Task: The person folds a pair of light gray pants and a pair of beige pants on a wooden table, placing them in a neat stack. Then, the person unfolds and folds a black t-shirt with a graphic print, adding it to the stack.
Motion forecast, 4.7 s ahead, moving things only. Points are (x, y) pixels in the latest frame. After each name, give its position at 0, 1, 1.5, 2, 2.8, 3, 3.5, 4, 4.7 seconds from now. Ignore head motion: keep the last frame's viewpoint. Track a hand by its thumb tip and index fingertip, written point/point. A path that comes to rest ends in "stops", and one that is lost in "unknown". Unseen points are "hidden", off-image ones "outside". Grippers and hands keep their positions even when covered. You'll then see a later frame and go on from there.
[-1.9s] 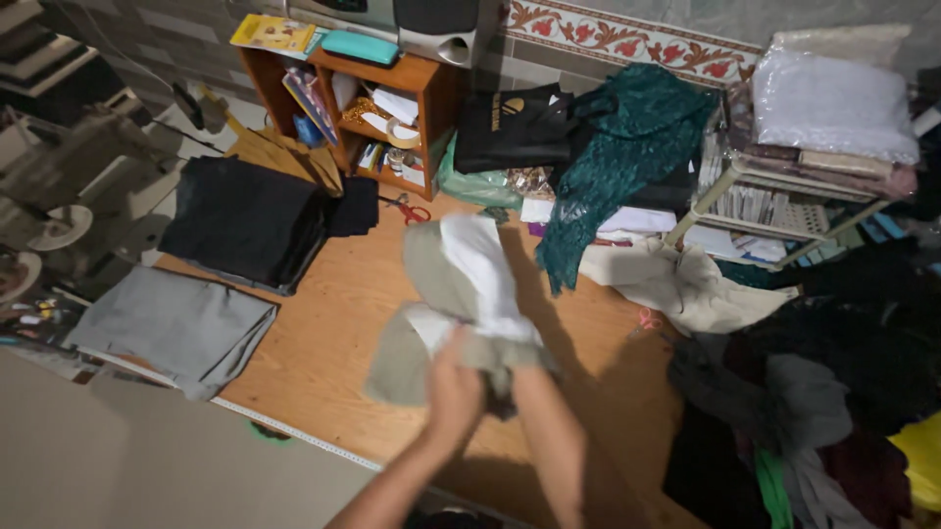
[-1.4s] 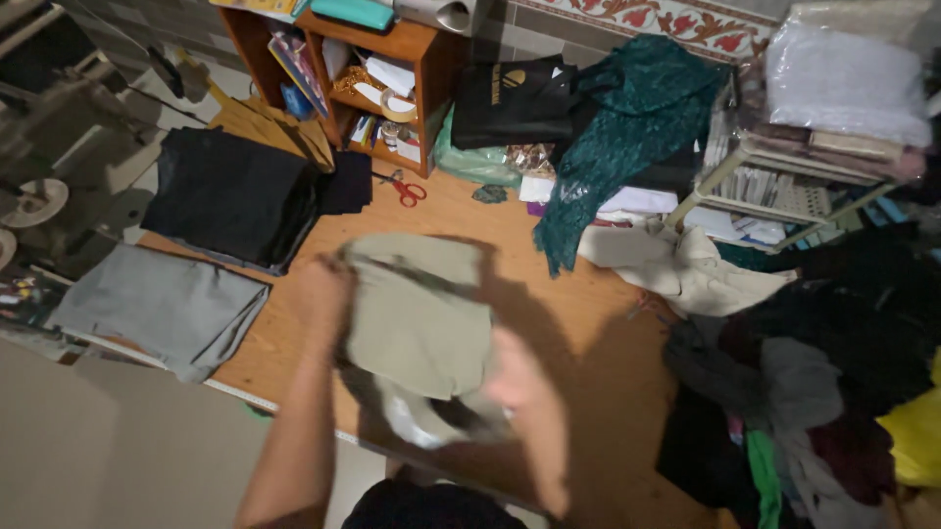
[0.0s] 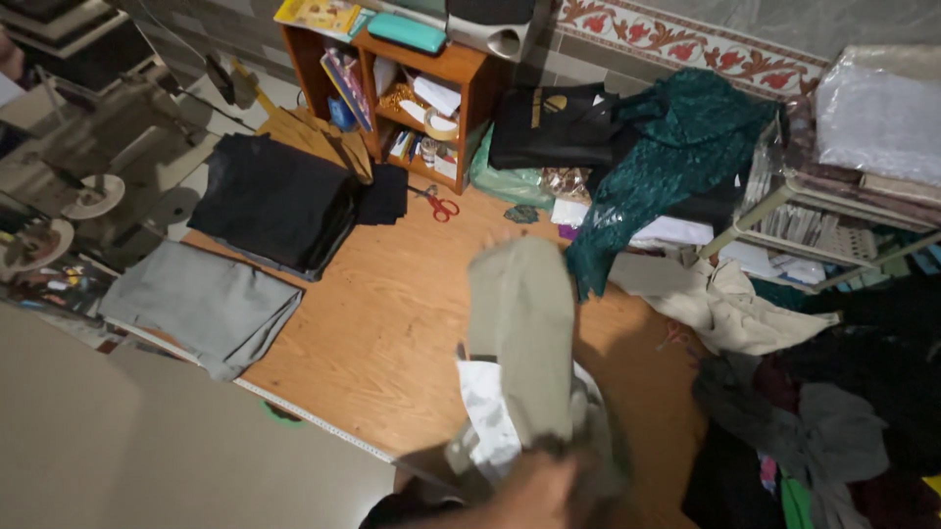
beige shorts: (526, 353) (510, 346) (506, 363) (489, 370) (471, 329) (475, 338) (478, 342) (513, 297) (508, 266)
left hand: (584, 483)/(587, 459) (540, 453)/(557, 438) (470, 467)/(472, 454) (480, 405)/(490, 399) (432, 290)/(453, 287) (462, 284)/(485, 279) (486, 295)/(492, 261) (449, 312)/(433, 301) (445, 238)/(392, 222)
right hand: (465, 279)/(469, 269) (464, 398)/(453, 326) (447, 377)/(429, 344) (490, 302)/(488, 293) (547, 307)/(531, 304) (525, 302)/(503, 292) (519, 304)/(508, 296) (611, 231)/(602, 220) (631, 179)/(637, 163)

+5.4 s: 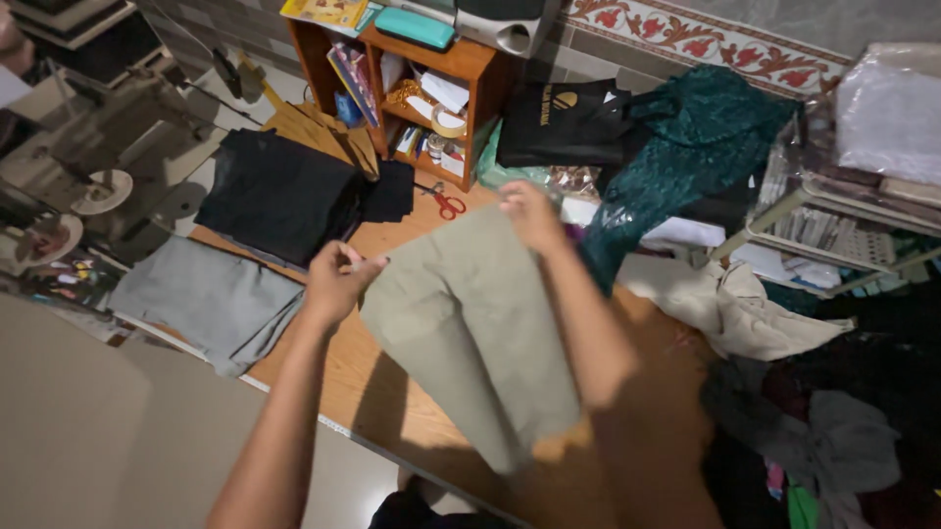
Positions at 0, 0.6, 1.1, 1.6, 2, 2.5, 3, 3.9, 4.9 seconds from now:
beige shorts: (473, 323) (453, 322) (464, 327) (481, 344) (485, 335) (487, 330) (481, 332) (477, 327) (480, 350)
left hand: (380, 260)/(356, 261) (487, 460)/(482, 409) (462, 278)/(481, 256) (477, 251)/(482, 245) (510, 281)/(512, 250) (507, 463)/(518, 424) (476, 408)/(466, 414) (521, 432)/(523, 407) (506, 492)/(500, 485)
right hand: (507, 204)/(506, 190) (534, 360)/(545, 351) (540, 365)/(547, 365) (566, 388)/(575, 395) (578, 381)/(592, 389) (596, 414)/(579, 391) (580, 392)/(583, 384) (571, 364)/(567, 373) (599, 422)/(577, 427)

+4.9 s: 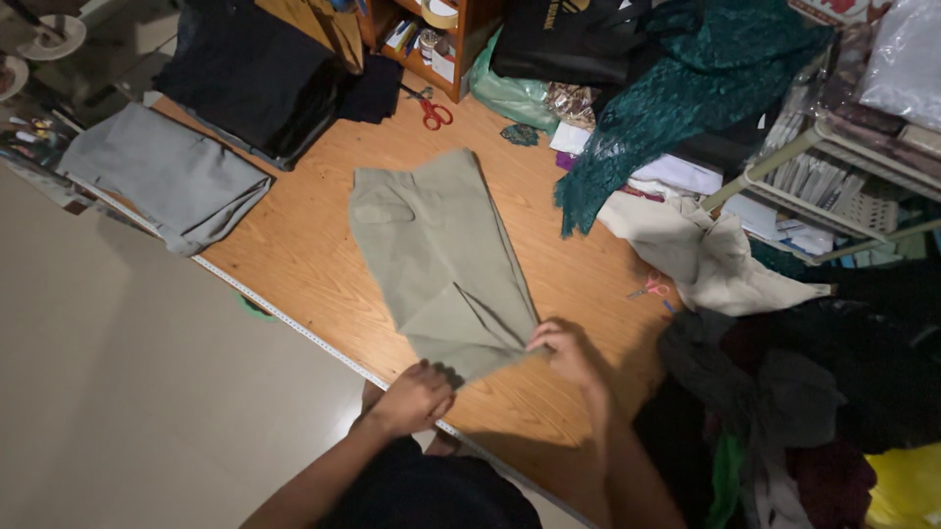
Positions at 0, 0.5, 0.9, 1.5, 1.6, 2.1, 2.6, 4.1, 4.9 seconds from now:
beige shorts: (441, 267) (439, 268) (439, 270) (444, 270) (442, 272) (442, 270) (433, 263) (442, 284) (439, 248)
left hand: (448, 403)/(444, 397) (447, 350)/(426, 296) (428, 389)/(431, 368) (440, 391)/(457, 366) (443, 398)/(454, 370) (431, 384)/(447, 368) (395, 332)/(392, 338) (379, 310)/(381, 294) (386, 250)/(385, 217)
right hand: (551, 350)/(529, 352) (539, 354)/(530, 356) (513, 301)/(521, 298) (533, 315)/(542, 307) (538, 316)/(545, 311) (542, 350)/(530, 339) (509, 314)/(504, 301) (502, 310)/(508, 310) (485, 289)/(493, 273)

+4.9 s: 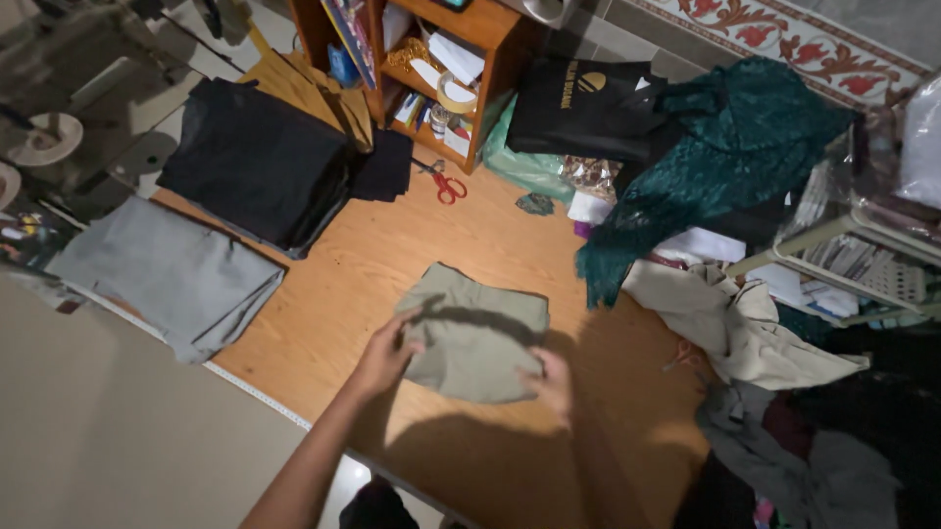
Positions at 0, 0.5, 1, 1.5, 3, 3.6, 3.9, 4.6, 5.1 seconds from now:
beige shorts: (473, 335) (475, 378) (474, 365) (503, 348) (511, 342) (501, 341) (502, 342) (512, 350) (466, 284)
left hand: (422, 345)/(420, 309) (390, 465)/(416, 436) (415, 433)/(423, 408) (467, 306)/(470, 293) (472, 334)/(456, 298) (503, 343)/(498, 298) (461, 340)/(433, 302) (478, 385)/(482, 349) (447, 301)/(441, 266)
right hand: (521, 373)/(526, 353) (522, 474)/(505, 456) (521, 453)/(524, 417) (557, 364)/(544, 364) (489, 362)/(515, 329) (502, 359)/(543, 327) (516, 363)/(567, 340) (522, 389)/(573, 372) (469, 318)/(513, 302)

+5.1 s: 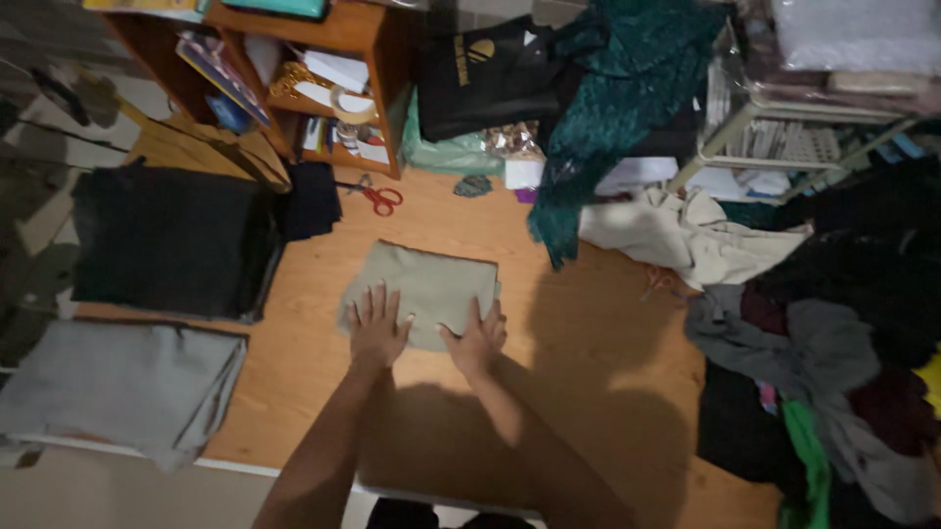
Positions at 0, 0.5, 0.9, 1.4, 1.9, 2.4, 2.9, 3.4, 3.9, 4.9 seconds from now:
beige shorts: (423, 297) (396, 235) (390, 212) (400, 230) stops
gray garment with black trim: (772, 357) (772, 357) (772, 357) (772, 357) (772, 357) (772, 357) (772, 368) outside (590, 369) (513, 372)
left hand: (412, 320)/(394, 289) (384, 255)/(370, 227) (382, 230)/(366, 203) (460, 376)/(459, 342) (608, 420)/(618, 393) (621, 424)/(629, 392) (615, 422)/(627, 386) (680, 420)/(672, 361) (584, 391)/(531, 333) (489, 377)/(465, 374)
right hand: (438, 329)/(474, 297) (405, 264)/(440, 236) (404, 239)/(439, 210) (547, 354)/(576, 330) (657, 385)/(668, 368) (741, 390)/(764, 376) (850, 434)/(852, 428) outside (635, 346)/(630, 284) (516, 393)/(499, 389)

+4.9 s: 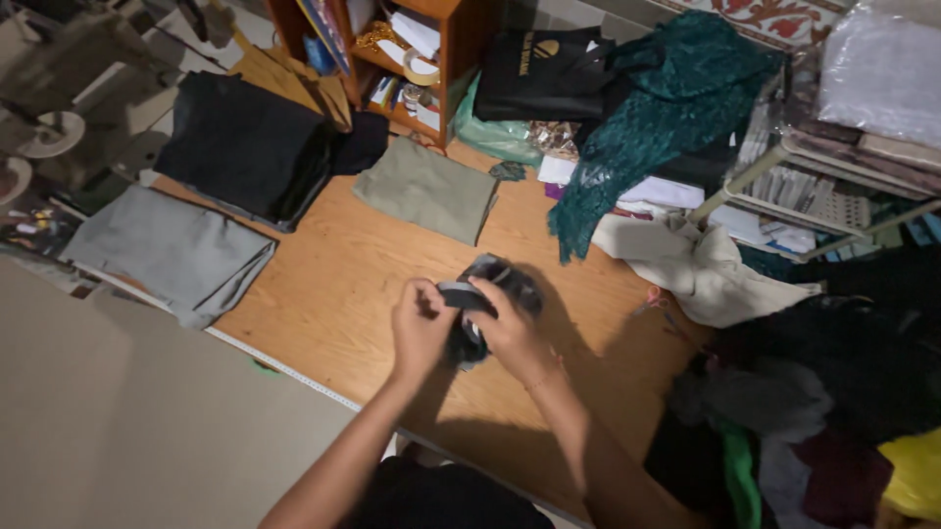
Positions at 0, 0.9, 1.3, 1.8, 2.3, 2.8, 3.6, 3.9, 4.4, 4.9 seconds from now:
gray garment with black trim: (482, 306) (479, 342) (523, 322) (570, 323) (572, 323) (647, 363) (832, 469) stops
black t-shirt: outside outside outside outside outside outside outside outside outside (691, 273)
lavender-gray garment: (787, 478) (787, 478) (787, 478) (787, 478) (787, 478) (787, 478) (787, 478) (787, 478) (722, 364) (794, 391)
left hand: (459, 300)/(439, 290) (507, 316)/(485, 286) (510, 321)/(490, 287) (545, 369)/(556, 308) (553, 334)/(554, 312) (610, 368)/(614, 343) (910, 484)/outside outside outside (648, 88)/(645, 55)
right hand: (476, 318)/(462, 308) (495, 345)/(509, 337) (534, 334)/(575, 292) (591, 315)/(604, 301) (559, 378)/(607, 345) outside outside outside (666, 401)/(725, 374) (869, 268)/outside

